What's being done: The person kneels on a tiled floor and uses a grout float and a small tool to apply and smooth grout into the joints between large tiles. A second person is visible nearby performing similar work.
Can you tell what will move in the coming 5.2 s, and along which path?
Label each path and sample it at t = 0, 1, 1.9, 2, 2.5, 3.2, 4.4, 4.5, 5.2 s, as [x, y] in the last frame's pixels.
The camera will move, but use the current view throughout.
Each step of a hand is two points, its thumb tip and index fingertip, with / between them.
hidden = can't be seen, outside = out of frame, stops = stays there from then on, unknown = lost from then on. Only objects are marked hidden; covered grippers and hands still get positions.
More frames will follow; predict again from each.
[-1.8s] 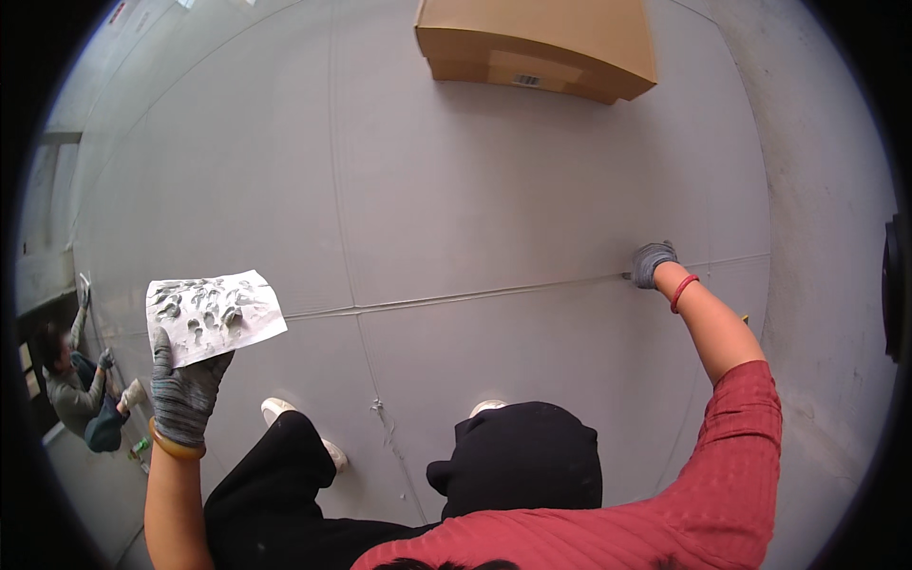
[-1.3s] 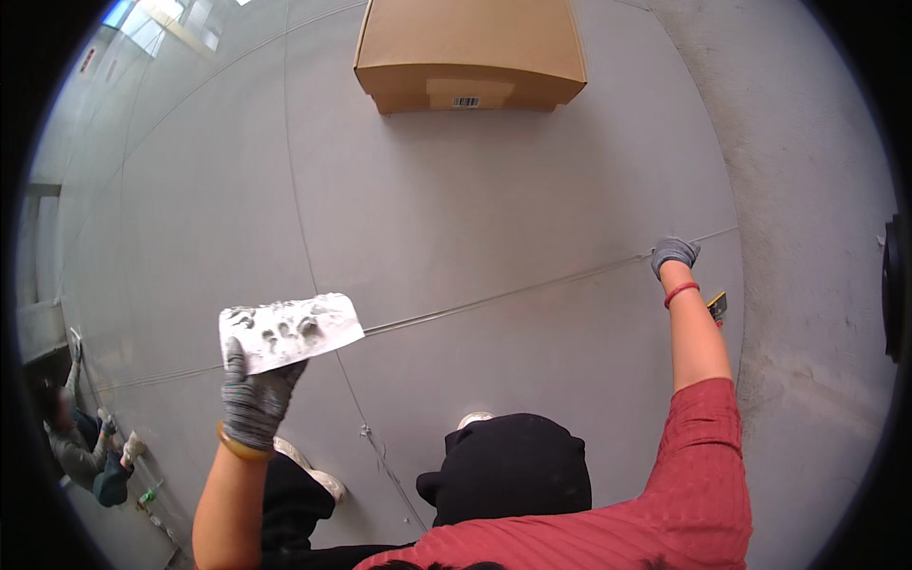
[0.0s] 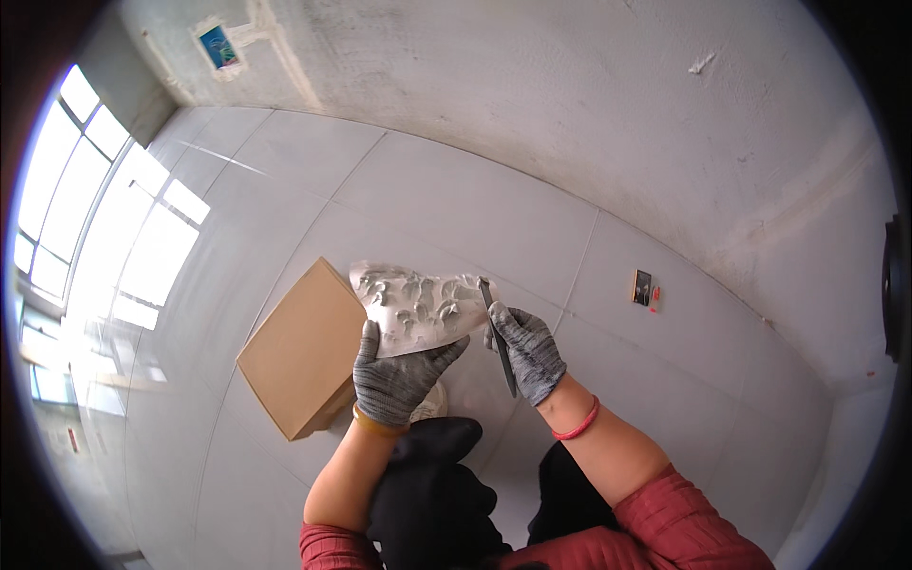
white paper sheet with grout smears: [420, 306] [433, 289] [435, 248] [433, 254] [430, 274] [430, 274] [428, 276] [427, 280] [432, 273]
slim metal grout tool: [497, 336] [490, 339] [512, 279] [554, 263] [594, 243] [591, 239] [592, 243] [594, 245] [585, 252]
left hand: [437, 346]/[442, 314] [436, 311]/[455, 290] [410, 253]/[429, 250] [410, 258]/[428, 258] [402, 266]/[420, 274] [402, 266]/[417, 273] [403, 268]/[419, 276] [402, 272]/[417, 279] [404, 265]/[418, 271]
right hand: [493, 308]/[486, 333] [476, 318]/[479, 340] [507, 276]/[511, 284] [547, 254]/[547, 266] [591, 235]/[590, 247] [587, 232]/[586, 239] [589, 234]/[587, 239] [590, 237]/[589, 242] [582, 246]/[583, 254]

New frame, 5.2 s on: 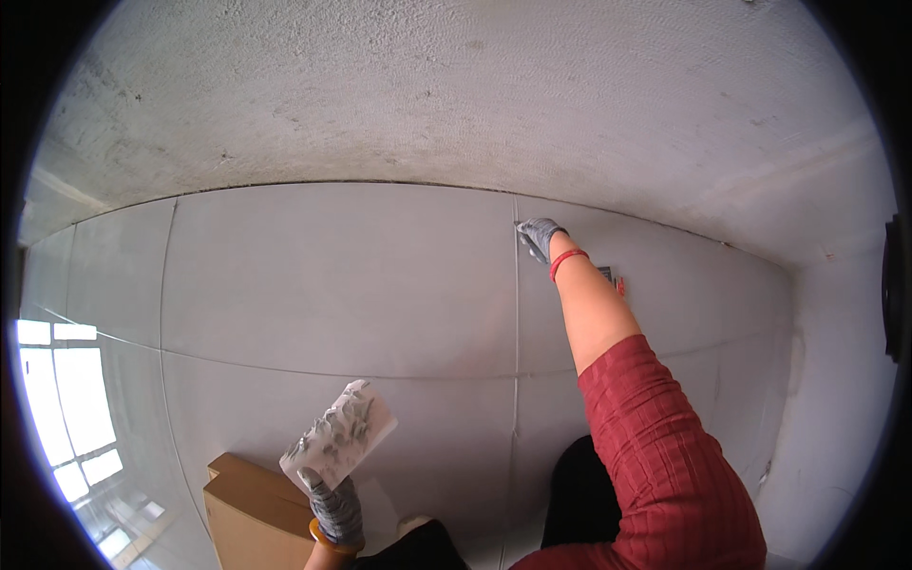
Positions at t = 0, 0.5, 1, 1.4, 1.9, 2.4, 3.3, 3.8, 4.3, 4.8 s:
slim metal grout tool: [522, 234] [516, 292] [517, 338] [514, 363] [510, 374] [509, 382] [505, 391] [503, 394] [503, 398] [503, 419]
right hand: [514, 225]/[519, 238] [510, 280]/[509, 292] [509, 320]/[511, 333] [505, 342]/[510, 359] [501, 354]/[509, 371] [502, 362]/[505, 373] [501, 366]/[505, 381] [499, 372]/[506, 383] [499, 376]/[505, 391] [497, 406]/[502, 418]

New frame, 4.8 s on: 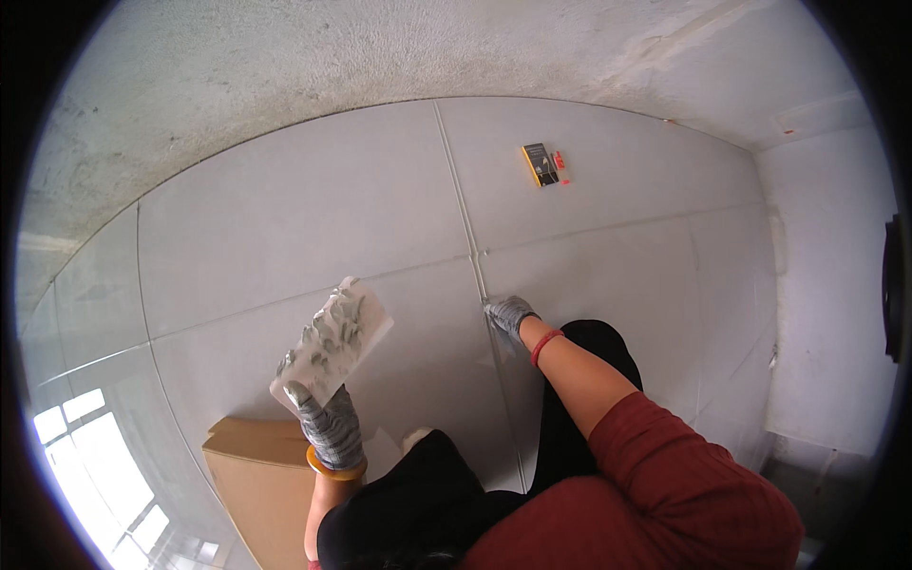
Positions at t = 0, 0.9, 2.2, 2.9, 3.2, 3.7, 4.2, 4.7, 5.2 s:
white paper sheet with grout smears: [332, 345] [339, 347] [319, 326] [300, 320] [300, 315] [301, 311] [301, 303] [302, 298] [312, 296]
slim metal grout tool: [496, 321] [456, 374] [355, 397] [462, 326] [459, 319] [459, 329] [461, 351] [487, 441] [388, 332]
left hand: [286, 384]/[302, 347] [287, 375]/[314, 335] [288, 364]/[312, 310] [273, 345]/[286, 312] [276, 340]/[284, 309] [275, 334]/[285, 301] [273, 329]/[282, 299] [266, 324]/[286, 286] [264, 321]/[289, 290]
right hand: [487, 308]/[496, 321] [444, 357]/[451, 375] [357, 396]/[375, 395] [452, 306]/[457, 320] [448, 302]/[454, 318] [445, 311]/[455, 331] [453, 340]/[462, 356] [480, 446]/[488, 450] [371, 318]/[392, 342]

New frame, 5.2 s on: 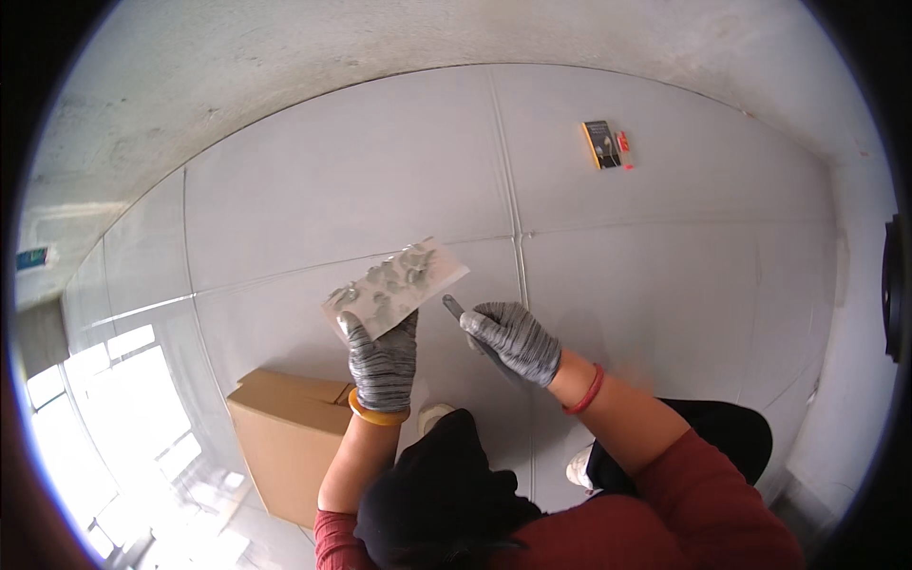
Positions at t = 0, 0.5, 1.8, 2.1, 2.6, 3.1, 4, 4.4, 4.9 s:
white paper sheet with grout smears: [395, 289] [368, 266] hidden hidden hidden hidden hidden hidden hidden
slim metal grout tool: [480, 338] [519, 328] hidden hidden hidden hidden hidden hidden hidden
left hand: [337, 315]/[367, 279] [295, 316]/[369, 271] unknown
right hand: [465, 322]/[482, 348] [483, 295]/[516, 359] unknown

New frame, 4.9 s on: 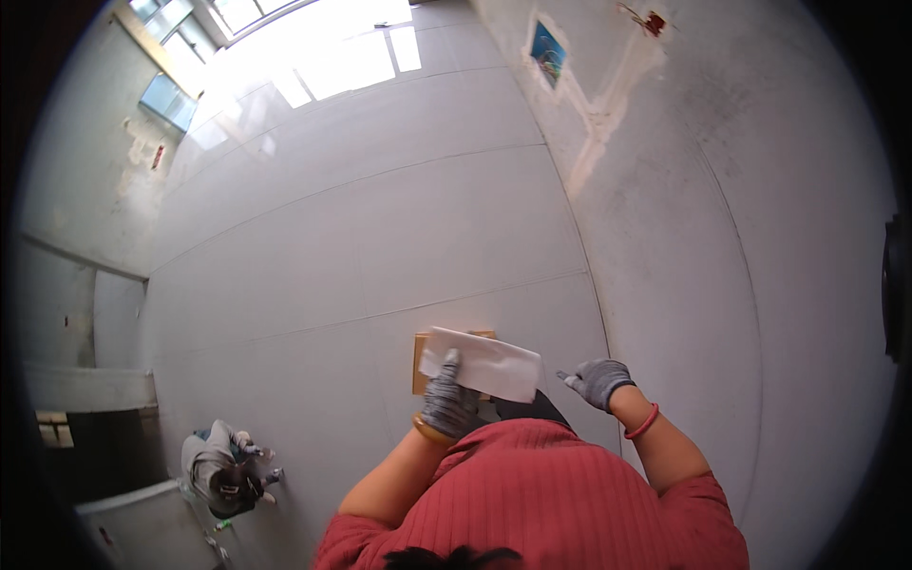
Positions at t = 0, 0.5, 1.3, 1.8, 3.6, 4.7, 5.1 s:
white paper sheet with grout smears: [482, 365] [438, 327] [432, 116] [445, 117] [509, 276] [518, 317] [549, 271]
slim metal grout tool: [574, 382] [607, 345] [493, 197] [479, 293] [416, 355] [459, 355] [552, 354]
plain flat cardboard box: [425, 363] [425, 363] [425, 363] [425, 363] [462, 378] [507, 377] [581, 374]
left hand: [451, 356]/[468, 347] [405, 331]/[429, 321] [421, 102]/[434, 115] [444, 96]/[452, 113] [519, 275]/[516, 280] [533, 310]/[533, 321] [558, 260]/[561, 270]
right hand: [564, 383]/[580, 385] [599, 341]/[607, 352] [489, 192]/[495, 204] [495, 290]/[484, 291] [419, 358]/[419, 356] [465, 356]/[469, 357] [560, 360]/[554, 359]

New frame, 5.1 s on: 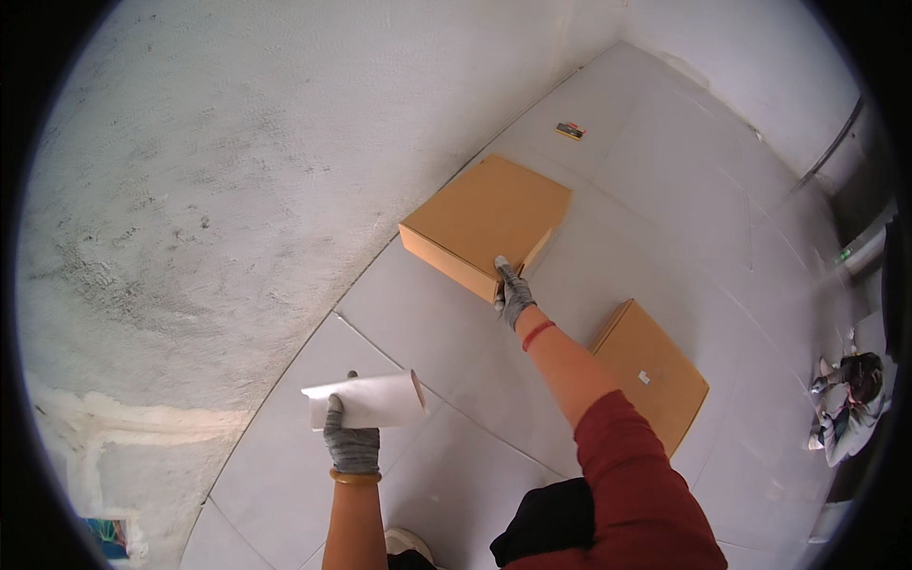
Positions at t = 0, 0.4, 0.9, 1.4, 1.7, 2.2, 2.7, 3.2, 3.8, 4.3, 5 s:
white paper sheet with grout smears: [366, 400] [419, 424] [563, 446] [568, 431] [561, 411] [323, 470] [325, 417] stops
slim metal grout tool: [502, 282] [540, 305] [674, 390] [666, 402] [678, 401] [550, 253] [405, 333] [377, 319] stops
plain flat cardboard box: [486, 221] [456, 257] stops
flat cardboard box with white sticker: [648, 376] [648, 376] [634, 379] [631, 351] [635, 338] [479, 195] [480, 205] stops
left hand: [331, 397]/[349, 378] [392, 408]/[411, 391] [550, 423]/[559, 422] [558, 410]/[563, 404] [545, 389]/[554, 378] [301, 462]/[311, 450] [314, 414]/[309, 410] stops
right hand: [500, 259]/[504, 275] [542, 313]/[538, 300] [671, 388]/[692, 375] [666, 393]/[659, 391] [680, 389]/[664, 380] [547, 234]/[539, 237] [395, 328]/[400, 333] [375, 321]/[386, 324] [377, 319]/[387, 321] [372, 316]/[381, 319] [376, 320]/[386, 325]

